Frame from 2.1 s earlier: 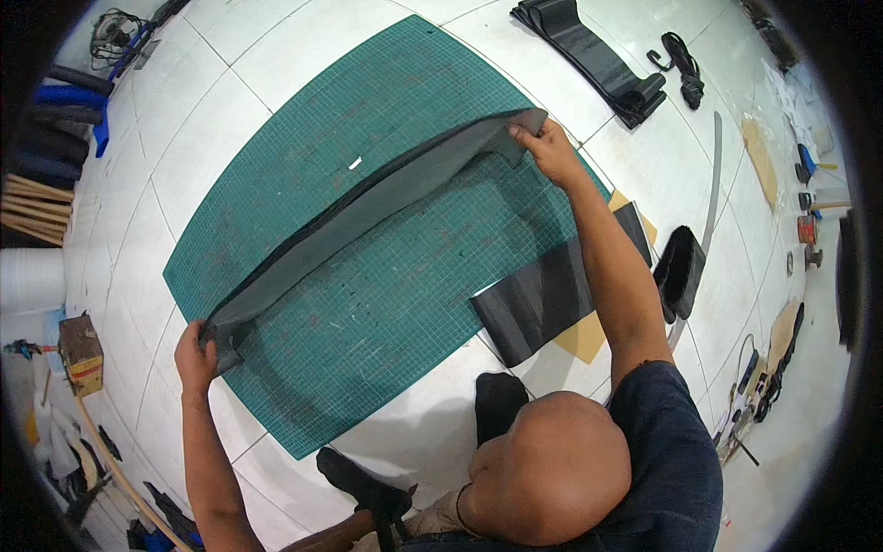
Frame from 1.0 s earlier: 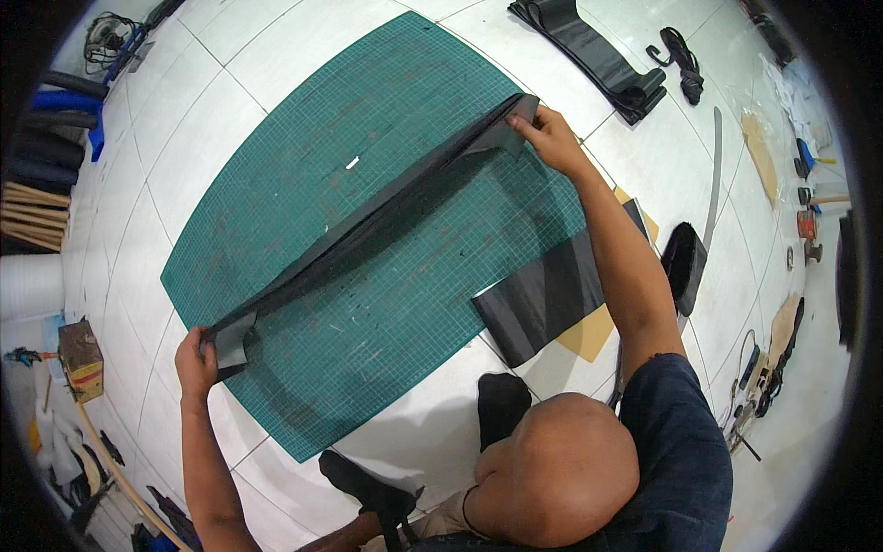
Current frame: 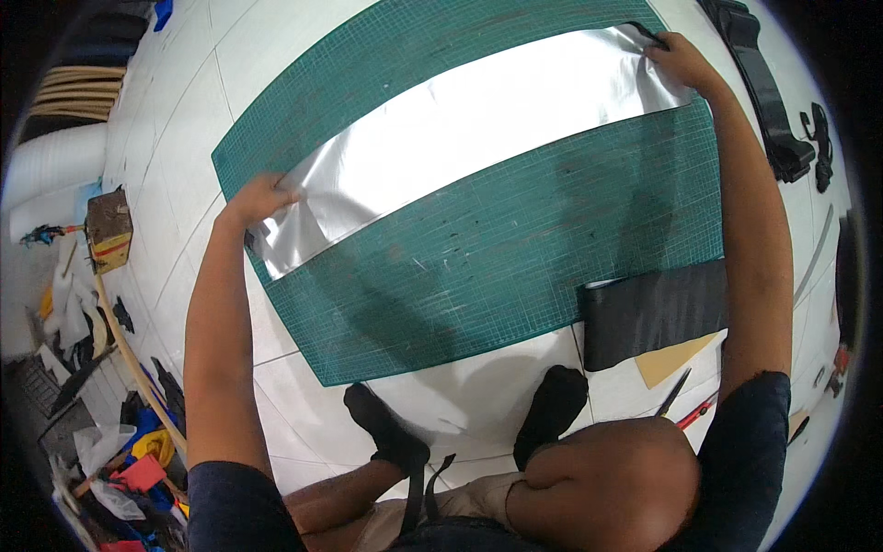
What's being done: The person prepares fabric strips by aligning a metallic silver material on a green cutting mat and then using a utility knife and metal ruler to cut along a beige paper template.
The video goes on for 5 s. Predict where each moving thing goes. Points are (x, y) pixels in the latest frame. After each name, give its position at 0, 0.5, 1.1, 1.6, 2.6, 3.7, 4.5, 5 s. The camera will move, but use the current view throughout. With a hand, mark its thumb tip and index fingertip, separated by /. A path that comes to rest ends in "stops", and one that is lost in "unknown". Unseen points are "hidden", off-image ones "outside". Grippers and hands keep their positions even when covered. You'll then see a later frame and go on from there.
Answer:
long silver strip with black backing, layered: (469, 119) (450, 113) (453, 113) (425, 124) (359, 154) (341, 165) (354, 153) (351, 157)
left hand: (301, 201)/(285, 187) (294, 188)/(271, 151) (316, 243)/(303, 172) (271, 273)/(253, 237) (315, 249)/(321, 236) (272, 251)/(267, 241) (288, 217)/(274, 199) (287, 211)/(274, 195)
right hand: (645, 50)/(648, 40) (640, 43)/(645, 35) (649, 45)/(663, 33) (644, 46)/(656, 32) (338, 220)/(335, 213) (328, 206)/(328, 193) (333, 197)/(332, 186) (329, 199)/(323, 189)

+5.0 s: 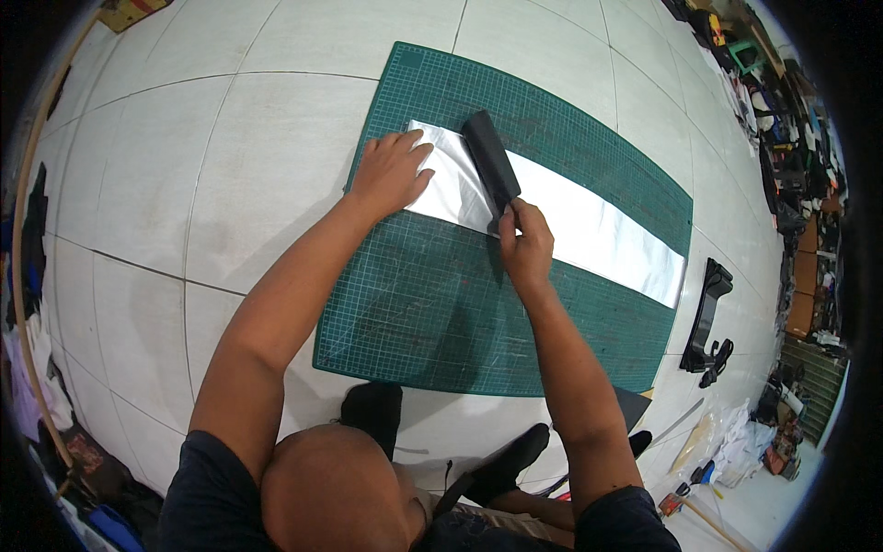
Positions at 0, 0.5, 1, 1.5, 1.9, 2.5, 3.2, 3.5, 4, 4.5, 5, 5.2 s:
long silver strip with black backing, layered: (563, 214) (563, 214) (561, 211) (558, 212) (556, 212) (561, 211) (586, 224) (584, 225) (575, 223) stops
left hand: (427, 171)/(426, 145) (434, 171)/(438, 142) (421, 178)/(422, 155) (414, 190)/(417, 161) (406, 179)/(420, 152) (418, 156)/(398, 128) (395, 150)/(375, 114) (386, 153)/(372, 113) (375, 133)/(340, 119) (383, 123)/(359, 127) (395, 147)/(366, 131) (395, 150)/(371, 132)
right hand: (507, 213)/(512, 204) (487, 222)/(491, 213) (479, 224)/(479, 208) (481, 223)/(482, 208) (473, 230)/(474, 218) (532, 252)/(530, 236) (666, 277)/(672, 272) (665, 278)/(673, 270) (667, 274)/(670, 269) (669, 273)/(671, 270) (665, 265)/(667, 269) (668, 265)/(668, 268)

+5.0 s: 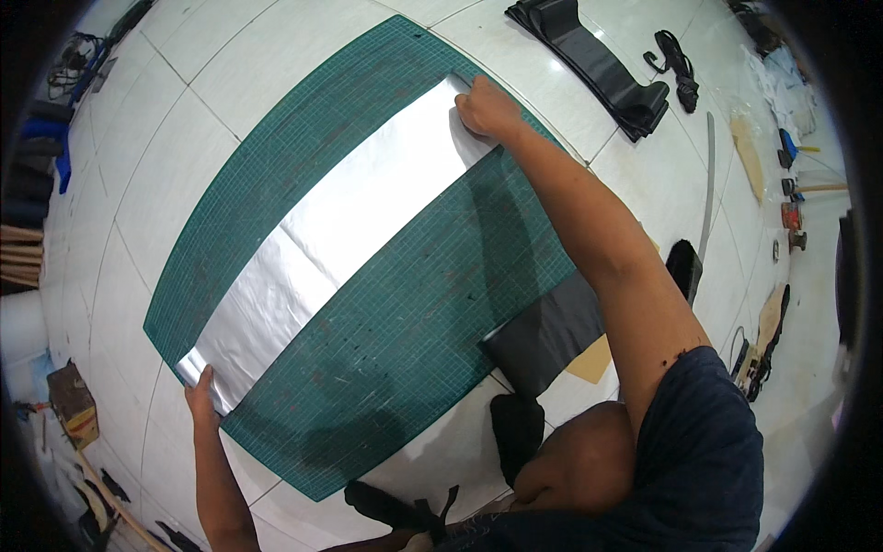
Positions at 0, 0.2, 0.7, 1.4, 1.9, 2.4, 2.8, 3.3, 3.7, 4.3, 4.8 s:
long silver strip with black backing, layered: (317, 239) (320, 239) (320, 238) (325, 236) (324, 235) (323, 236) (328, 240) (327, 238) (331, 234) (325, 214) (325, 214)
long silver strip with black backing: (557, 324) (557, 324) (557, 324) (557, 324) (557, 324) (557, 324) (557, 324) (557, 324) (557, 324) (557, 324) (556, 291)
left hand: (208, 367)/(201, 365) (209, 368)/(202, 364) (207, 370)/(201, 366) (205, 369)/(203, 367) (205, 370)/(202, 366) (208, 370)/(199, 367) (205, 374)/(204, 371) (208, 370)/(209, 369) (202, 372)/(186, 376) (421, 408)/(407, 380) (518, 384)/(524, 355)
right hand: (463, 99)/(479, 92) (464, 96)/(478, 89) (471, 102)/(478, 83) (475, 101)/(485, 96) (480, 94)/(487, 91) (478, 96)/(485, 95) (475, 95)/(490, 86) (475, 92)/(488, 94) (476, 95)/(488, 94) (599, 145)/(604, 135) (532, 383)/(528, 387)

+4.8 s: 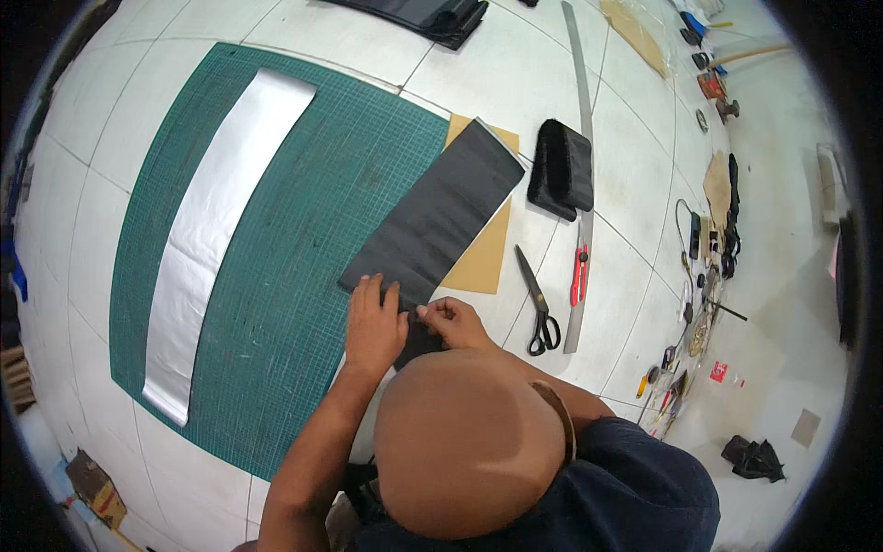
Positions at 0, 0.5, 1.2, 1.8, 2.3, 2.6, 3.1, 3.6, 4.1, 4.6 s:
long silver strip with black backing: (435, 218) (443, 219) (442, 218) (442, 213) (428, 222) (407, 250) (377, 298) (356, 285) (343, 299) (298, 298)
left hand: (404, 315)/(396, 284) (395, 320)/(384, 287) (409, 320)/(384, 285) (413, 319)/(386, 283) (384, 251)/(315, 219) (332, 298)/(287, 278) (234, 350)/(228, 345) (228, 432)/(223, 423) (232, 448)/(235, 442) (235, 463)/(237, 456)
right hand: (422, 311)/(429, 318) (415, 314)/(418, 315) (423, 284)/(428, 280) (484, 192)/(492, 187) (359, 277)/(360, 264) (342, 326)/(339, 321) (387, 250)/(390, 218) (491, 161)/(505, 154) (469, 168)/(488, 164) (374, 165)/(373, 147)

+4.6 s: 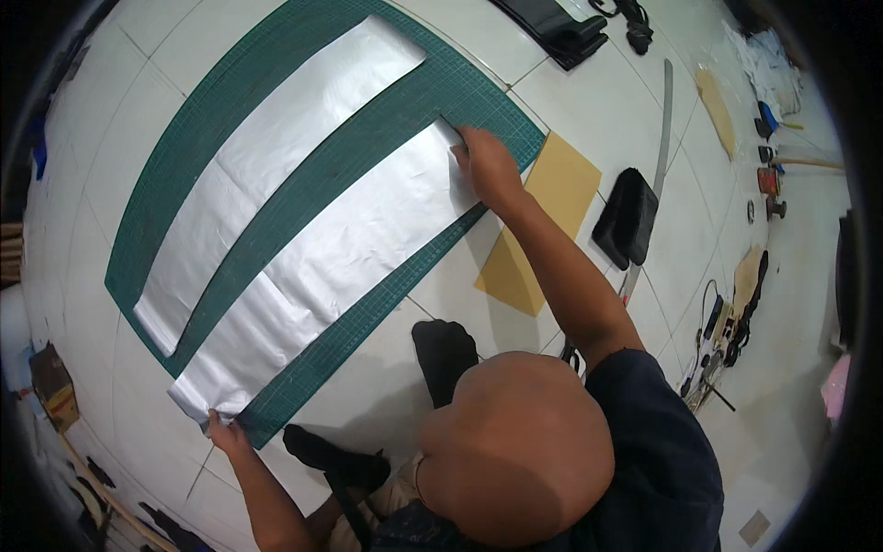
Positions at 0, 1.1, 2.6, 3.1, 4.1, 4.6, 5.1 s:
long silver strip with black backing: (331, 262) (329, 267) (370, 238) (375, 244) (374, 235) stops
left hand: (208, 410)/(212, 403) (213, 342)/(198, 337) (434, 162)/(423, 155) (436, 153)/(419, 153) (426, 152)/(414, 147) (427, 151)/(416, 146) (421, 155)/(413, 145)

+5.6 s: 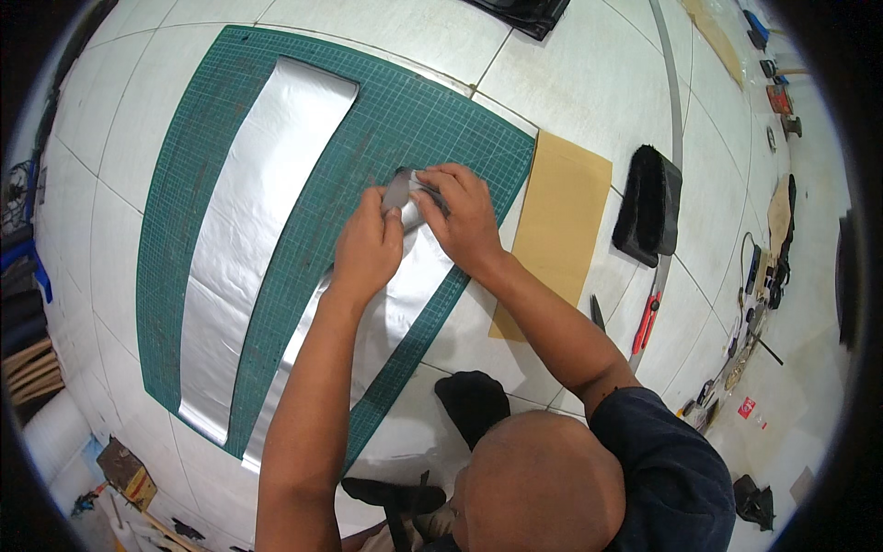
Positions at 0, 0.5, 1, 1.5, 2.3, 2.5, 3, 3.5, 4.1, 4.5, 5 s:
long silver strip with black backing: (370, 320) (369, 319) (368, 319) (366, 317) (368, 313) (368, 317) (347, 336) (364, 316) (365, 324) stops
left hand: (394, 211)/(386, 198) (392, 210)/(384, 195) (391, 207)/(385, 193) (393, 205)/(384, 191) (399, 202)/(390, 193) (401, 205)/(392, 193) (392, 216)/(374, 203) (295, 395)/(286, 386) (291, 418)/(286, 415) (282, 444)/(278, 440) (309, 440)/(299, 442)
right hand: (420, 200)/(424, 178) (421, 205)/(429, 182) (429, 205)/(435, 197) (422, 195)/(423, 183) (430, 188)/(427, 169) (432, 189)/(433, 158) (432, 187)/(436, 173) (499, 86)/(507, 80) (482, 79)/(490, 69) stops

